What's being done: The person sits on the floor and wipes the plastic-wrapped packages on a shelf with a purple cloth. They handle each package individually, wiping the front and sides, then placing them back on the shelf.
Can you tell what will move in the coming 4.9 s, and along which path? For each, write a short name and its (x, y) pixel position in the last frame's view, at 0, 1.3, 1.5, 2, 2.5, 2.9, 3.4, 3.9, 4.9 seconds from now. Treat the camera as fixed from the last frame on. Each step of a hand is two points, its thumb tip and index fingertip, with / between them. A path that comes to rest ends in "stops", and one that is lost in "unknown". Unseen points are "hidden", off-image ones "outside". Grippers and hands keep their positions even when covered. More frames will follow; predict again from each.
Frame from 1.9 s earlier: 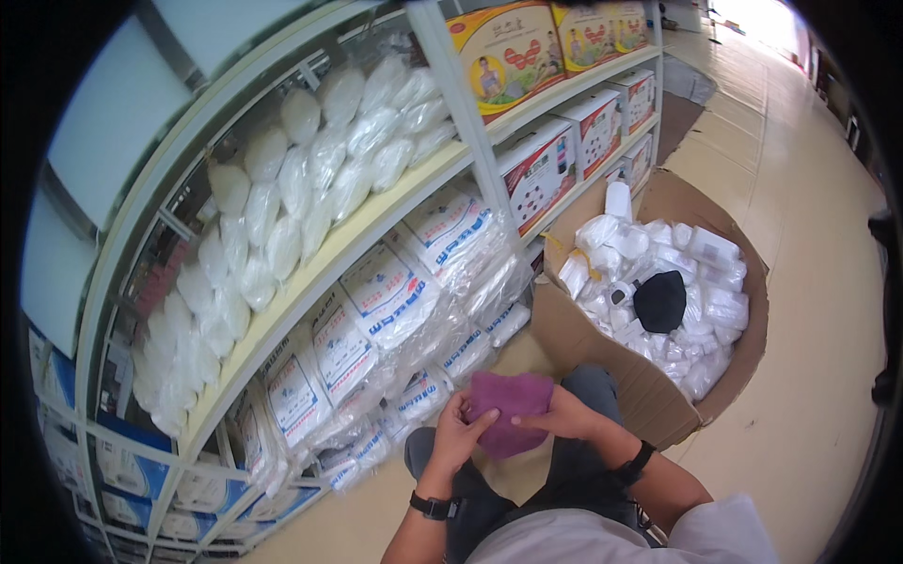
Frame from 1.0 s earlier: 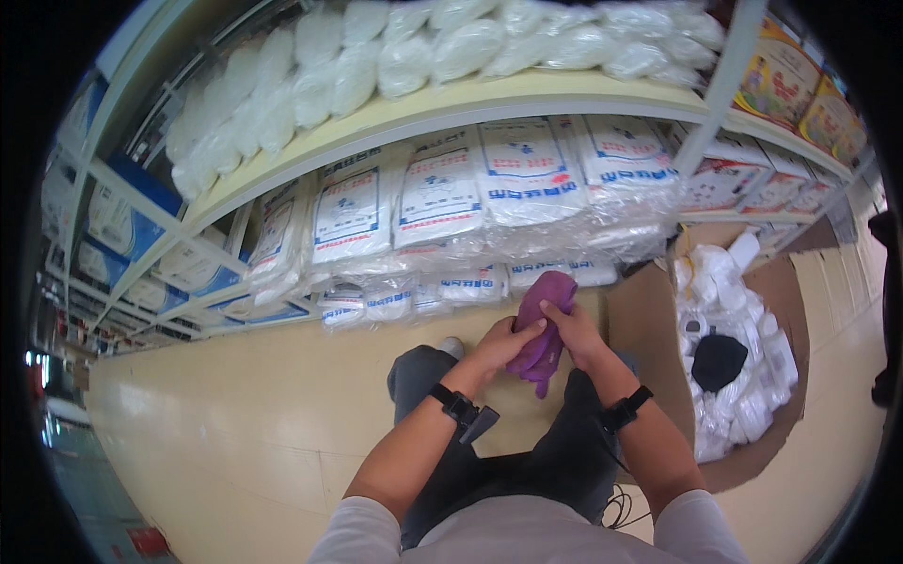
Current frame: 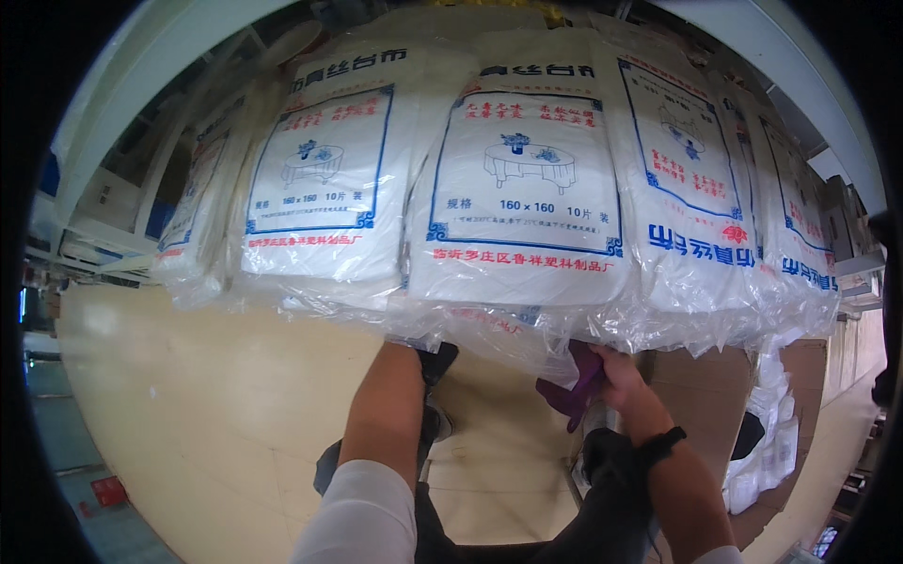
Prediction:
purple cloth: (574, 386) (583, 370) (601, 370) (615, 411) (604, 401) (569, 415) (557, 444) (524, 470) (703, 400)
dark gray plastic-wrapped bundle: hidden hidden (422, 315) (373, 307) (299, 340) (306, 385) (206, 349) (219, 361) (219, 361)
left hand: (416, 281)/(422, 275) (409, 310)/(414, 303) (411, 311)/(419, 306) (305, 352)/(318, 345) (242, 405)/(248, 393) (259, 434)/(264, 426) (166, 404)/(184, 402) (165, 399)/(179, 374) (716, 281)/(723, 284)
right hand: (592, 344)/(579, 340) (615, 319)/(604, 316) (623, 336)/(615, 330) (641, 380)/(629, 372) (628, 373)/(611, 356) (586, 385)/(571, 361) (581, 426)/(571, 397) (550, 462)/(538, 428) (742, 377)/(715, 357)

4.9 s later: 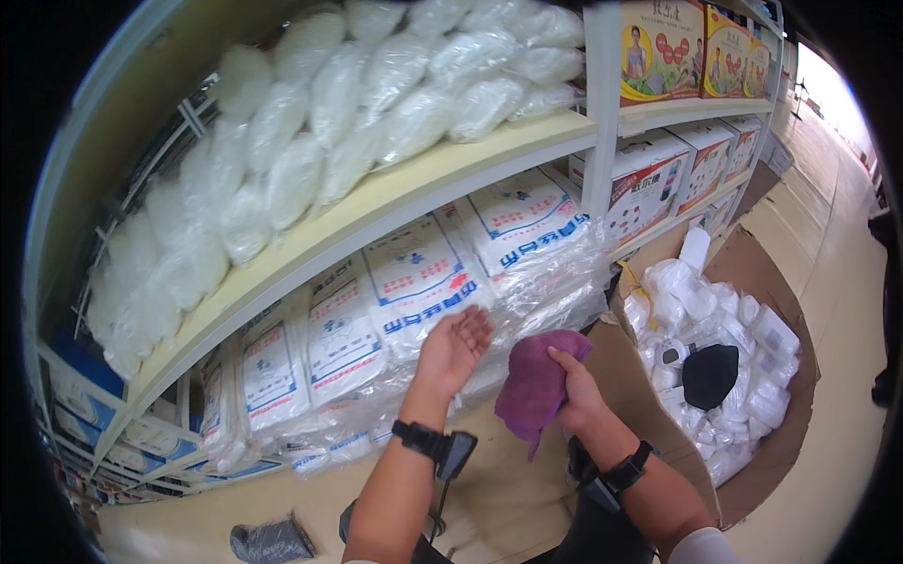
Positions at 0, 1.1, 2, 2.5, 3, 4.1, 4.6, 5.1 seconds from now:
purple cloth: (536, 384) (569, 382) (490, 381) (493, 385) (468, 361) (524, 376) (412, 373) (384, 423)
white tablecloth package with blue print: (420, 279) (465, 335) (456, 407) (453, 429) (472, 432) (406, 346) (424, 341) (434, 347)
left hand: (460, 315)/(476, 310) (443, 382)/(444, 370) (446, 468)/(438, 437) (425, 445)/(436, 434) (449, 463)/(449, 437) (341, 421)/(359, 411) (395, 407)/(413, 394) (382, 417)/(398, 401)
right hand: (551, 347)/(530, 350) (571, 354)/(562, 346) (507, 393)/(497, 365) (490, 388)/(492, 374) (474, 367)/(473, 343) (526, 350)/(526, 334) (430, 403)/(414, 369) (419, 437)/(377, 414)

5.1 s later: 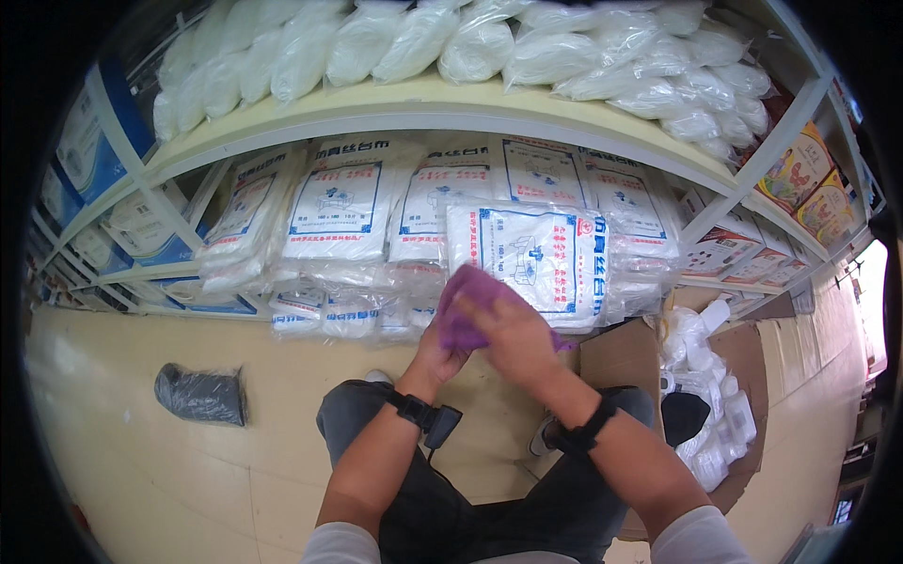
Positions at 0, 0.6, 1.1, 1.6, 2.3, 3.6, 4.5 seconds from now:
purple cloth: (470, 306) (630, 301) (563, 265) (510, 212) (522, 305) (610, 280) (531, 228)
left hand: (447, 302)/(466, 294) (436, 295)/(462, 287) (473, 313)/(470, 300) (470, 310)/(470, 295) (475, 297)/(475, 276) (489, 305)/(491, 296) (476, 308)/(477, 297)
right hand: (494, 334)/(472, 294) (628, 308)/(642, 285) (582, 273)/(584, 248) (528, 229)/(517, 209) (521, 349)/(529, 298) (612, 294)/(622, 262) (551, 246)/(552, 228)

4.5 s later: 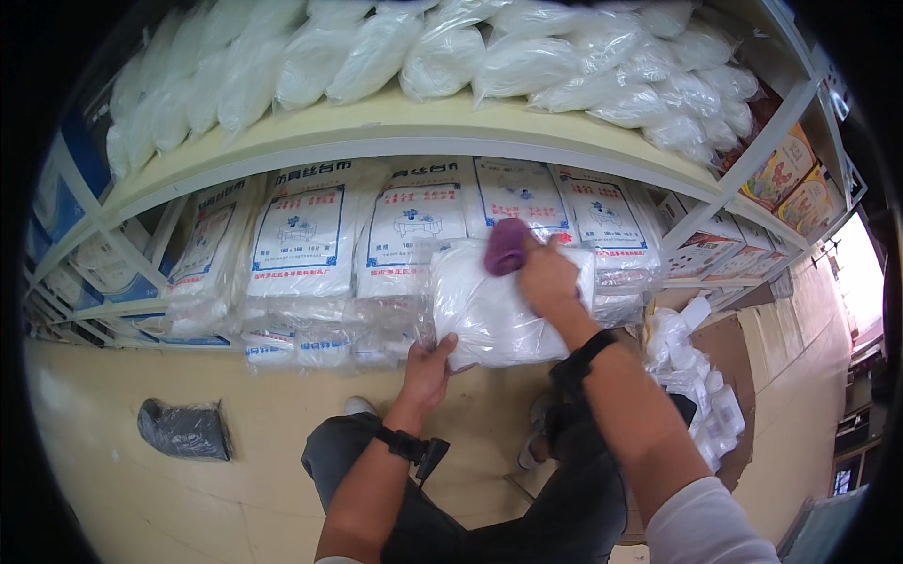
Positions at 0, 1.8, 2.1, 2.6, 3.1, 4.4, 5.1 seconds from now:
purple cloth: (506, 247) (571, 276) (570, 342) (590, 392) (606, 438) (670, 364) (680, 403)
white tablecloth package with blue print: (508, 303) (468, 267) (471, 287) (625, 430) (572, 422) (544, 216) (544, 216)
left hand: (454, 336)/(454, 324) (418, 322)/(417, 310) (436, 332)/(422, 307) (537, 453)/(587, 454) (528, 416)/(527, 414) (562, 367)/(560, 365) (595, 248)/(602, 259)
right hand: (529, 265)/(529, 245) (580, 304)/(571, 263) (578, 333)/(572, 319) (672, 381)/(631, 368) (600, 378)/(578, 389) (680, 355)/(670, 346) (694, 393)/(686, 380)

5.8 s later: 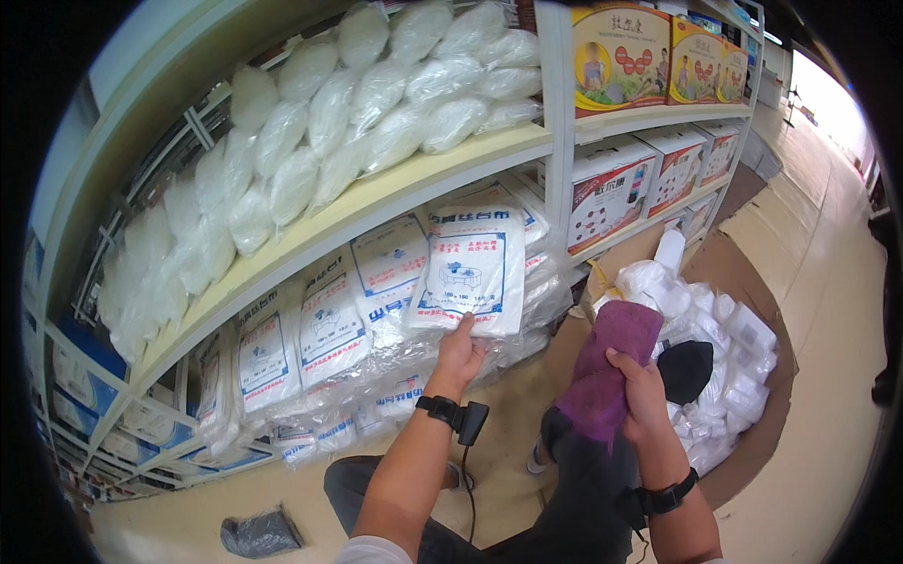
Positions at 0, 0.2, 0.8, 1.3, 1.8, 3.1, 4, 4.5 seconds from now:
purple cloth: (611, 367) (579, 365) (384, 371) (378, 351) (380, 362) (391, 342) (395, 269) (407, 289)
white tablecloth package with blue print: (470, 272) (439, 300) (358, 333) (363, 329) (377, 328) (397, 340) stops
left hand: (469, 314)/(475, 308) (435, 337)/(441, 330) (372, 379)/(394, 359) (391, 380)/(412, 367) (409, 387)/(422, 378) (364, 360)/(361, 357) (384, 354)/(385, 324) (384, 359)/(360, 339)
right hand: (613, 351)/(609, 339) (578, 346)/(576, 335) (413, 390)/(391, 365) (400, 365)/(374, 350) (393, 370)/(369, 363) (397, 355)/(368, 342) (407, 272)/(399, 261) (419, 303)/(406, 280)

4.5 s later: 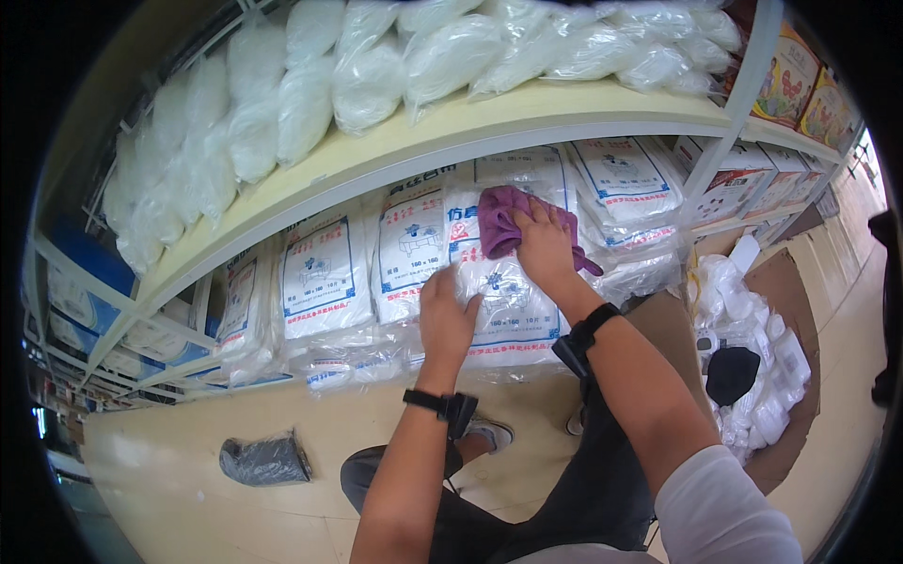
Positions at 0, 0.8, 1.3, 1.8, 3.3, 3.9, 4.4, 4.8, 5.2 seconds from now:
purple cloth: (514, 221) (588, 242) (603, 265) (528, 313) (554, 208) (526, 248) (543, 321) (555, 368) (596, 343)
white tablecloth package with blue print: (505, 282) (478, 283) (511, 289) (502, 289) (511, 303) (502, 309) (506, 302) (524, 300) (527, 301)
left hand: (477, 298)/(451, 269) (570, 355)/(568, 314) (462, 339)/(474, 335) (479, 347)/(484, 333) (473, 363)/(468, 340) (462, 367)/(463, 350) (479, 361)/(481, 347) (507, 352)/(511, 336) (527, 353)/(550, 342)
right hand: (525, 239)/(513, 210) (555, 256)/(531, 254) (596, 234)/(604, 247) (555, 333)/(536, 312) (575, 215)/(569, 201) (555, 276)/(533, 253) (584, 337)/(565, 312) (594, 389)/(580, 349) (611, 367)/(603, 329)

